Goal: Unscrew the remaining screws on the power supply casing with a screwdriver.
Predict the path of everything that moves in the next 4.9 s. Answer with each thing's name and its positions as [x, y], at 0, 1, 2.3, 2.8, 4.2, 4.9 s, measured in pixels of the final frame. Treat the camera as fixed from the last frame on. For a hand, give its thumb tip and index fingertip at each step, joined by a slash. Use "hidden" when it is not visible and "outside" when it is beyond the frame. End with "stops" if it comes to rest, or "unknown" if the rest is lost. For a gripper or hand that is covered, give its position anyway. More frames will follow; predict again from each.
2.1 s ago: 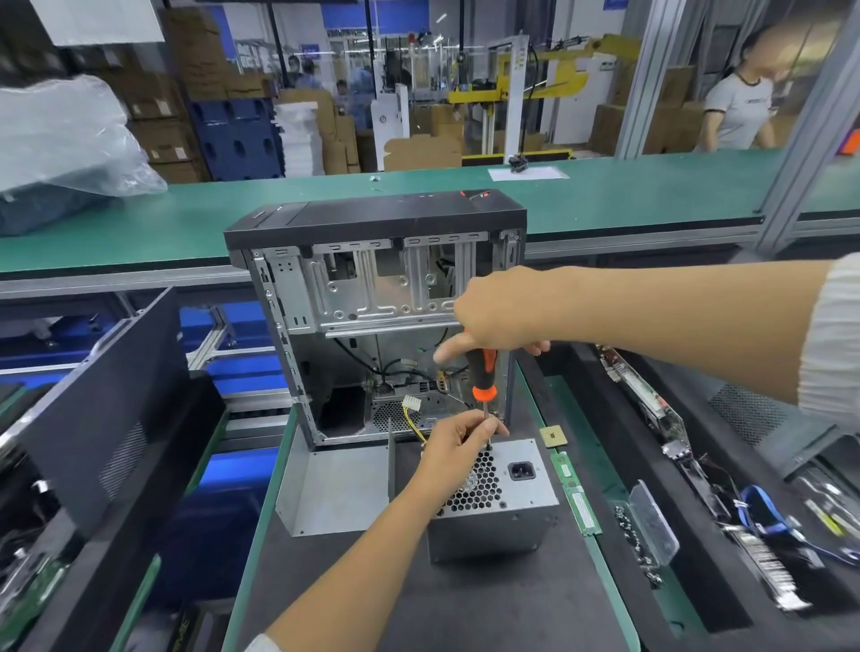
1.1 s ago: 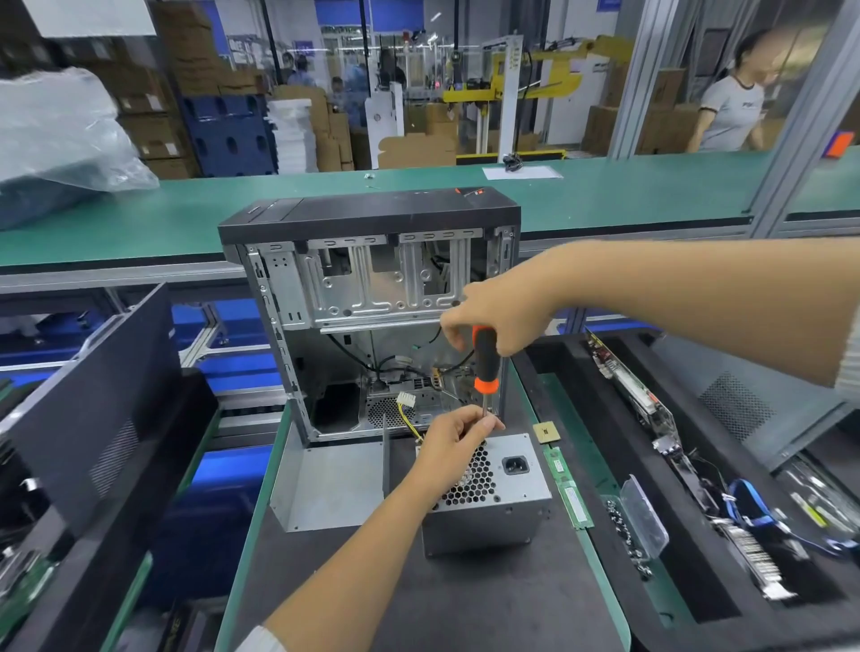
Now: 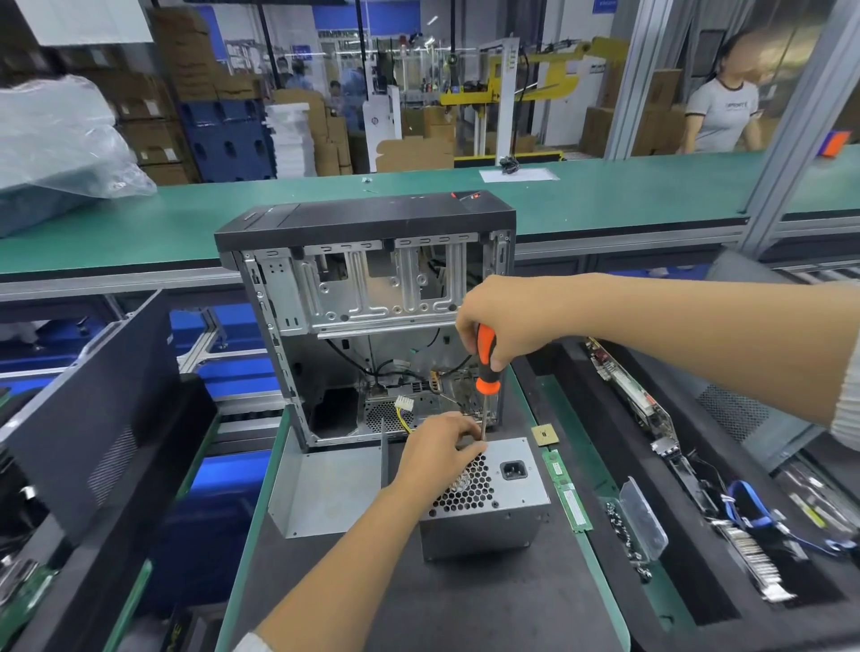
orange and black screwdriver: [488, 380] [449, 422] [420, 459] [416, 470] [417, 461] [425, 456]
left hand: [486, 440]/[481, 440] [406, 450]/[403, 485] [437, 485]/[396, 515] [419, 509]/[425, 482] [436, 472]/[446, 479] [453, 465]/[452, 472]
right hand: [489, 363]/[476, 350] [440, 397]/[440, 384] [418, 437]/[404, 445] [366, 479]/[372, 443] [375, 456]/[420, 402] [424, 434]/[393, 416]

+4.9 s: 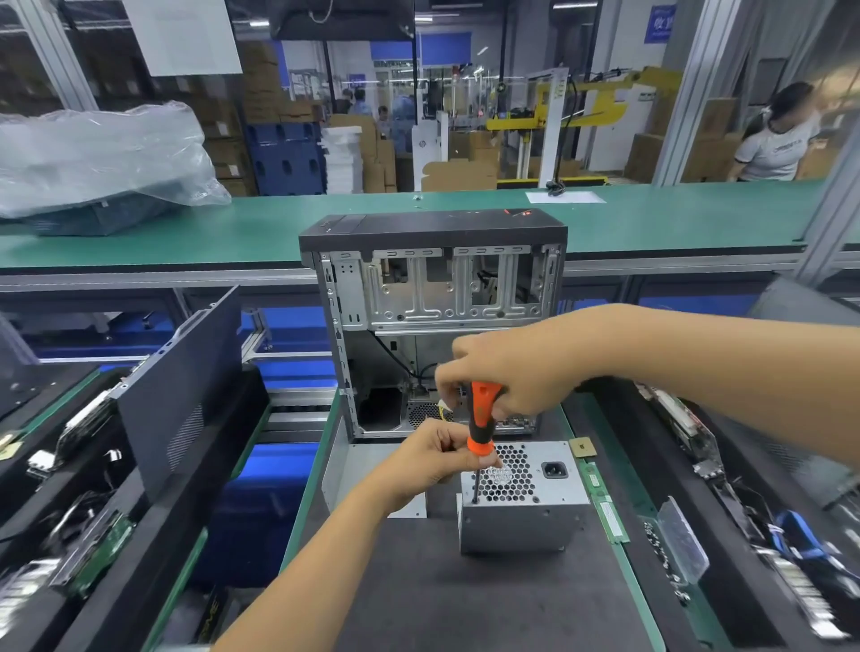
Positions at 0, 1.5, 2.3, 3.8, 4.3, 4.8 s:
orange and black screwdriver: [480, 436] [483, 431] [486, 431] [560, 427] [560, 428] [554, 432]
left hand: [502, 450]/[499, 459] [503, 451]/[491, 460] [485, 509]/[477, 495] [549, 479]/[553, 475] stops
right hand: [480, 416]/[452, 398] [478, 407]/[450, 389] [467, 411]/[490, 384] [543, 395]/[571, 379] [539, 398]/[577, 381] [539, 413]/[542, 388]

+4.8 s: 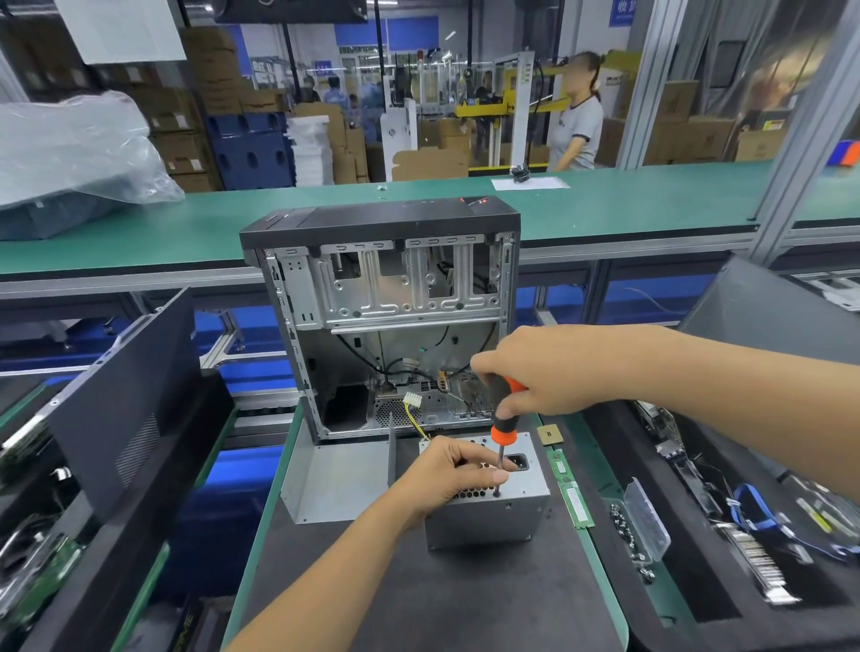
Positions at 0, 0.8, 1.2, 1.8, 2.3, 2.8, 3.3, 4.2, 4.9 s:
left hand: [510, 475]/[514, 470] [505, 466]/[517, 466] [505, 462]/[514, 468] [513, 466]/[521, 464] [519, 465]/[516, 471] [520, 463]/[514, 471] [522, 447]/[522, 447] [525, 452]/[512, 455] [502, 490]/[487, 484]
right hand: [489, 408]/[492, 382] [504, 415]/[485, 401] [498, 397]/[484, 392] [489, 421]/[477, 386] [486, 426]/[476, 381] [466, 418]/[501, 375] [488, 391]/[509, 378] [514, 429]/[470, 387] [513, 388]/[484, 375]

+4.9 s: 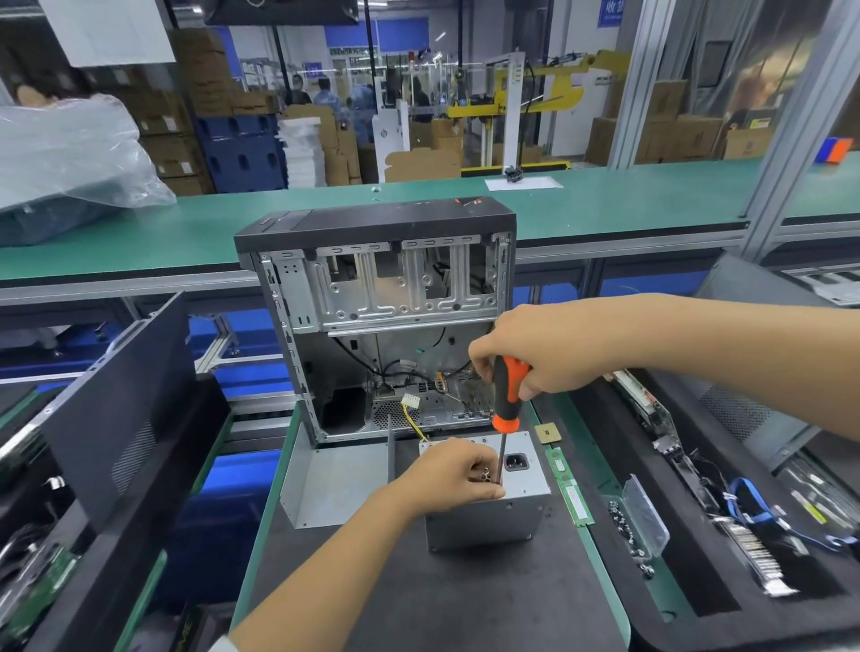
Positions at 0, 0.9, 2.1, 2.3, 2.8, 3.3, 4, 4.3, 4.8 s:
orange and black screwdriver: [507, 414] [525, 381] [548, 445] [548, 450] [550, 457] [548, 458] [530, 387] stops
left hand: [502, 489]/[487, 484] [491, 465]/[486, 479] [321, 543]/[345, 531] [320, 529]/[345, 525] [299, 513]/[338, 522] [346, 452]/[368, 463] [472, 460]/[506, 437] [483, 464]/[512, 457] [482, 464]/[513, 453]
right hand: [513, 388]/[484, 376] [505, 375]/[520, 350] [527, 416]/[542, 414] [527, 418]/[542, 420] [526, 430]/[531, 425] [523, 429]/[528, 422] [514, 351]/[524, 350] [512, 355]/[523, 352] [507, 356]/[518, 353]

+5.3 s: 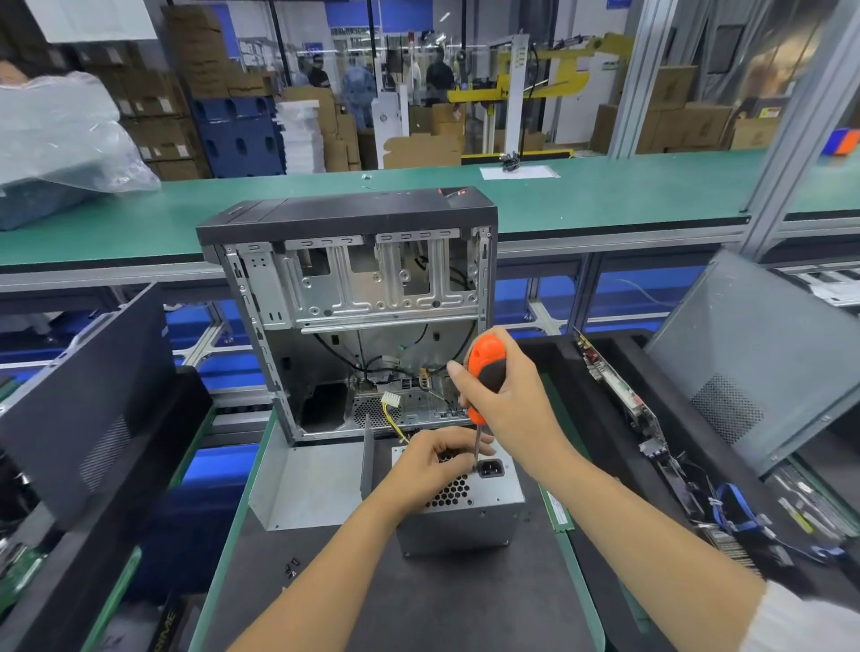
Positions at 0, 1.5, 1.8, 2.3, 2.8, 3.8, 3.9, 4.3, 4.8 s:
left hand: [470, 457]/[492, 456] [485, 432]/[496, 428] [486, 428]/[494, 425] [483, 423]/[494, 422] [485, 439]/[477, 433] [485, 432]/[499, 433] [487, 431]/[498, 435] [488, 436]/[496, 441] [490, 435]/[495, 445]
right hand: [450, 359]/[473, 367] [456, 343]/[467, 329] [468, 342]/[457, 326] [472, 337]/[462, 325] [451, 345]/[442, 327] [500, 382]/[468, 381] [473, 403]/[455, 370] [490, 378]/[464, 381] [482, 374]/[464, 371]

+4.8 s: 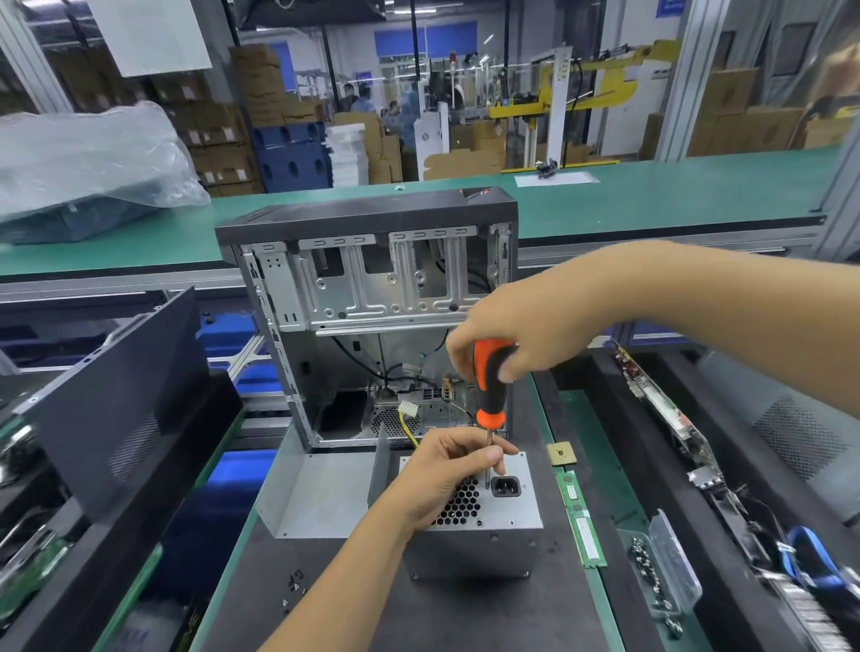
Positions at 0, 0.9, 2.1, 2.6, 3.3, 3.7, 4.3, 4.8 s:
orange and black screwdriver: [490, 407] [493, 407] [493, 413] [495, 413] [505, 388] [516, 384] [543, 350] [535, 340]
left hand: [503, 450]/[508, 461] [504, 447]/[513, 455] [522, 447]/[482, 456] [523, 447]/[486, 454] [489, 450]/[484, 455] [495, 490]/[492, 486] [503, 446]/[503, 447] [518, 466]/[491, 475]
right hand: [488, 379]/[469, 375] [488, 378]/[476, 371] [441, 378]/[502, 362] [447, 402]/[473, 371] [488, 372]/[494, 361] [492, 364]/[512, 354] [536, 327]/[562, 316] [535, 314]/[559, 290]

